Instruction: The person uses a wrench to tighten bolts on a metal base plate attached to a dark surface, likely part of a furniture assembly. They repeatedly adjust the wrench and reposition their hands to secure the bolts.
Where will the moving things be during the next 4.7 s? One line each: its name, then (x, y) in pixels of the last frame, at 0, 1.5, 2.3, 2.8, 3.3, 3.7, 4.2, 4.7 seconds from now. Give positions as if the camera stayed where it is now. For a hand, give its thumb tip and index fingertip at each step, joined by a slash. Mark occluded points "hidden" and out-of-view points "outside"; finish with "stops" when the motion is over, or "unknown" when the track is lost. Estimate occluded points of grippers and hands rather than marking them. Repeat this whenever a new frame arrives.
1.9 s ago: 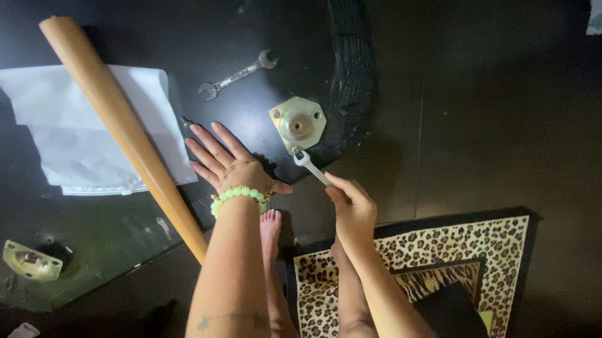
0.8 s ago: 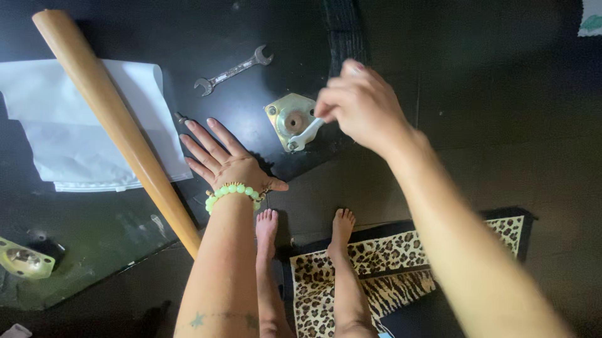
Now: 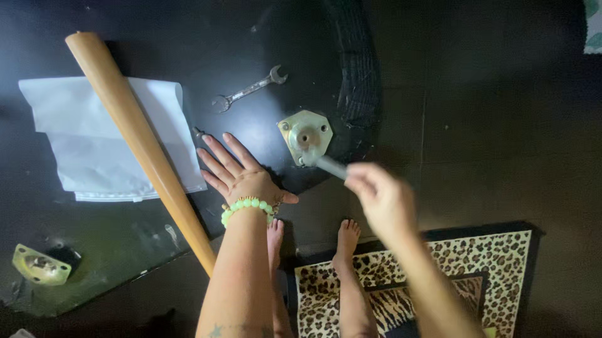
silver open-end wrench: (332, 167) (319, 181) (307, 135) (278, 117) (321, 183) (319, 185) (333, 161) (329, 168)
right hand: (351, 177)/(350, 168) (328, 195)/(327, 191) (305, 121)/(306, 120) (295, 94)/(297, 94) (336, 198)/(337, 194) (330, 197)/(331, 196) (353, 159)/(350, 159) (281, 125)/(288, 124)

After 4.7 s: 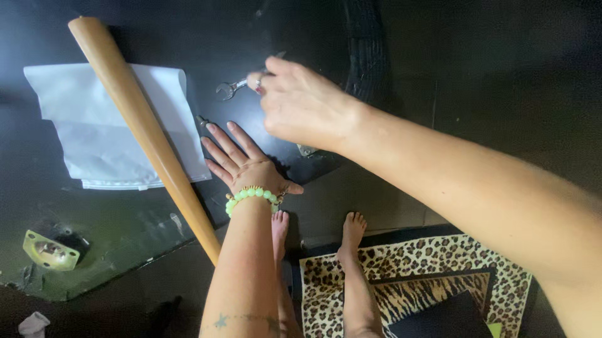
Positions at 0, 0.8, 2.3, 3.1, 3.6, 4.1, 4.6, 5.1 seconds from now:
silver open-end wrench: (334, 159) (326, 171) hidden (333, 173) (335, 163) (342, 128) (334, 172) (331, 168)
right hand: (284, 114)/(291, 113) (338, 188)/(336, 170) (298, 115)/(301, 117) (348, 189)/(347, 177) (352, 170)/(348, 162) (359, 132)/(353, 125) (345, 186)/(344, 176) (344, 178)/(342, 170)

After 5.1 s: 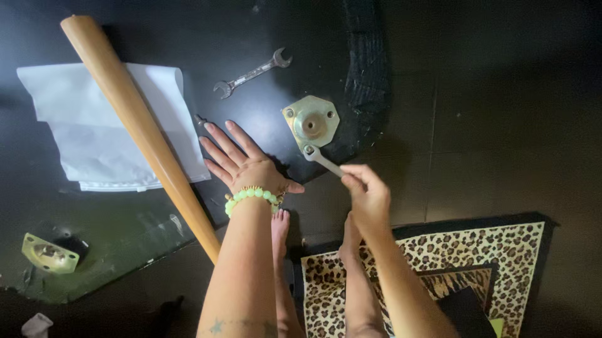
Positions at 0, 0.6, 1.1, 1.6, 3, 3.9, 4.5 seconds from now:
silver open-end wrench: (330, 166) (324, 127) hidden hidden (320, 165) (317, 148) (324, 148)
small metal hex bolt: (309, 150) (308, 149) hidden hidden (317, 147) (308, 152) (297, 151)
left hand: (302, 187)/(219, 124) (301, 189)/(222, 124) (301, 187)/(226, 122) (297, 188)/(244, 123) (291, 175)/(223, 120) (304, 187)/(222, 124) (302, 187)/(221, 124)
right hand: (343, 176)/(341, 169) (332, 109)/(332, 114) (257, 129)/(263, 124) (255, 160)/(249, 147) (305, 201)/(298, 178) (332, 122)/(327, 107) (298, 129)/(302, 135)

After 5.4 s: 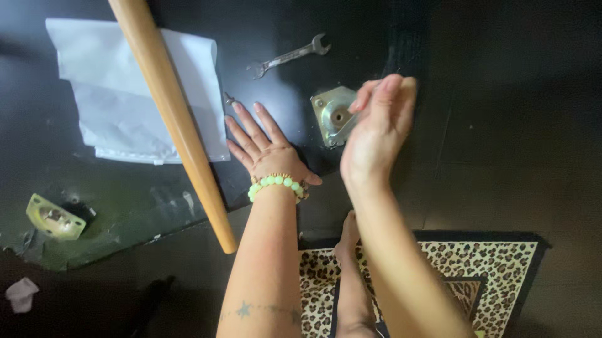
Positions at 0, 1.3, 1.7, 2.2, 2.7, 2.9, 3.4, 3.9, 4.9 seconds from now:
silver open-end wrench: (350, 123) (339, 147) (369, 151) (378, 146) (357, 171) (354, 168) (355, 168) (357, 155) (335, 132)
left hand: (322, 181)/(248, 105) (297, 160)/(250, 103) (322, 182)/(249, 109) stops
right hand: (393, 83)/(374, 99) (327, 177)/(328, 187) (433, 146)/(400, 148) (454, 137)/(421, 146) (372, 193)/(364, 181) (366, 191)/(362, 166) (366, 190)/(363, 167) (369, 168)/(364, 153) (345, 109)/(348, 114)

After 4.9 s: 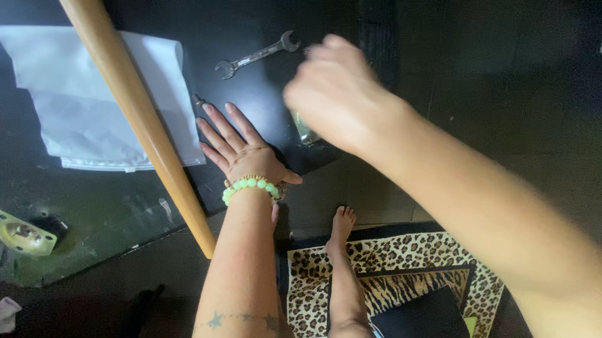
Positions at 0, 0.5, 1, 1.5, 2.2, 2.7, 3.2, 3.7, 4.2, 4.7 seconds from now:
silver open-end wrench: (306, 130) (345, 157) (332, 152) (328, 146) (321, 142) (319, 137) (311, 139) (304, 140) (325, 143) (327, 153)
right hand: (314, 106)/(317, 110) (365, 176)/(358, 160) (351, 161)/(346, 150) (350, 154)/(341, 146) (348, 149)/(346, 145) (348, 138)/(344, 134) (288, 162)/(294, 154) (315, 188)/(316, 139) (346, 152)/(341, 145) (296, 171)/(296, 156)

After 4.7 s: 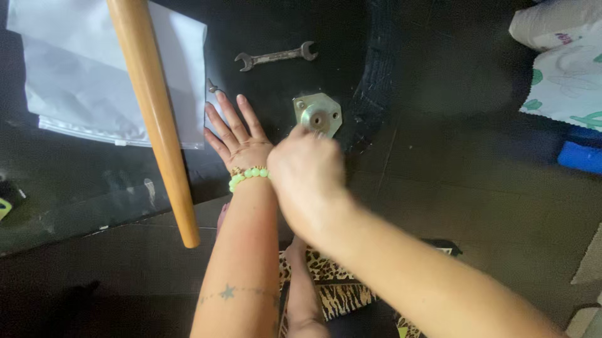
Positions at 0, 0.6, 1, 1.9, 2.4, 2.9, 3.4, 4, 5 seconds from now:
silver open-end wrench: (331, 158) (332, 169) (333, 164) (331, 151) (336, 141) (337, 159) (339, 147) (337, 149) (336, 108)
left hand: (267, 132)/(231, 84) (289, 177)/(227, 96) (294, 176)/(231, 96) (292, 175)/(232, 95) (289, 174)/(236, 94) (293, 174)/(233, 93) (296, 177)/(232, 95) (296, 175)/(232, 94) (271, 153)/(236, 84)
right hand: (301, 170)/(304, 156) (354, 188)/(350, 174) (350, 172)/(347, 167) (347, 154)/(344, 151) (360, 135)/(360, 140) (353, 170)/(351, 161) (353, 159)/(352, 151) (356, 160)/(353, 155) (352, 104)/(348, 100)

